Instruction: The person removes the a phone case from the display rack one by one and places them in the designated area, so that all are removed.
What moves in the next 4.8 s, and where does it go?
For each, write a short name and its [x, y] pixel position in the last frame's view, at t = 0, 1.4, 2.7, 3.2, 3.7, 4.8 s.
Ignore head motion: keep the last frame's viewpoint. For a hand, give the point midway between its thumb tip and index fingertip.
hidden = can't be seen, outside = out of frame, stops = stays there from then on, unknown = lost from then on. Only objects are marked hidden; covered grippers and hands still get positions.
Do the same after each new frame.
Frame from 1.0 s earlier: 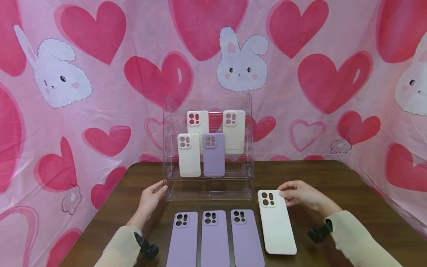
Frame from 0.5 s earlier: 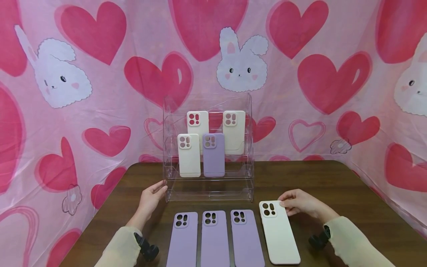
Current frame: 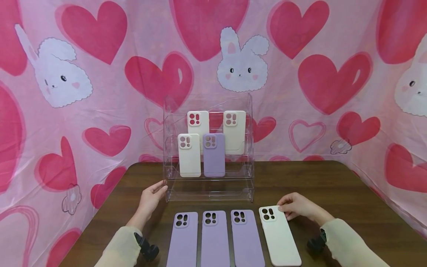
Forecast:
right hand: [278, 211] [277, 207] [252, 152] [236, 139] [224, 135] [221, 137]

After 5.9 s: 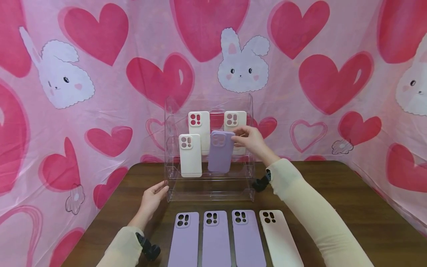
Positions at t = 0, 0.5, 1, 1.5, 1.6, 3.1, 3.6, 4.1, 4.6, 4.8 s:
purple phone case: [221, 152] [235, 154] [250, 168] [267, 183] [271, 185] [311, 234] [314, 237] stops
right hand: [231, 135] [250, 138] [265, 150] [279, 164] [283, 165] [309, 208] [308, 213] [308, 214] [308, 206] [305, 197]

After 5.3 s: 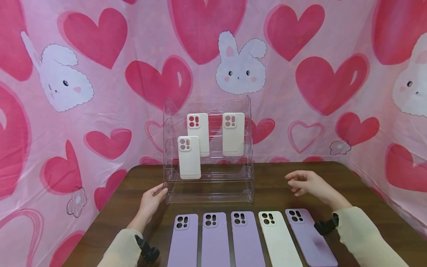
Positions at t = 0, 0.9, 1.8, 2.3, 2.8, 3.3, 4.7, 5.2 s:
right hand: [290, 183] [257, 164] [225, 150] [208, 144] [199, 138] [194, 140] [194, 146] [198, 145]

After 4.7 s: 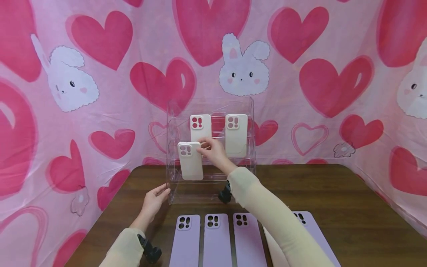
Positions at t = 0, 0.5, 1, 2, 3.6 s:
white phone case: [191, 161] [194, 160] [206, 157] [237, 169] [312, 199]
right hand: [196, 147] [201, 146] [215, 144] [249, 152] [323, 179]

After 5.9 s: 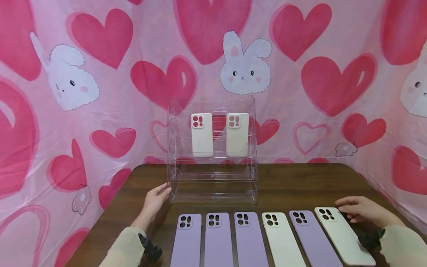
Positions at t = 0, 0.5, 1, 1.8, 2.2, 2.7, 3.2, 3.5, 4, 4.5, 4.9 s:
right hand: [341, 209] [335, 190] [320, 167] [287, 125] [270, 117] [255, 115] [247, 115] [246, 115] [244, 123] [244, 128] [247, 122]

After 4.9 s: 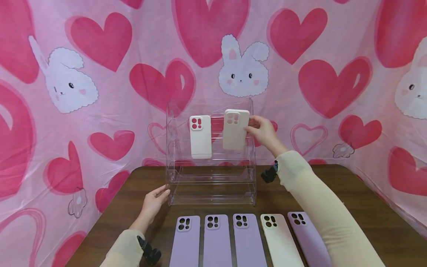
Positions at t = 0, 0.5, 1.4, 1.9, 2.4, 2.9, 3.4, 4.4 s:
white phone case: [236, 130] [246, 123] [277, 140] [284, 160] [283, 177] [282, 182] [282, 185] [281, 189]
right hand: [245, 123] [257, 117] [290, 135] [297, 153] [292, 169] [291, 175] [290, 179] [289, 186]

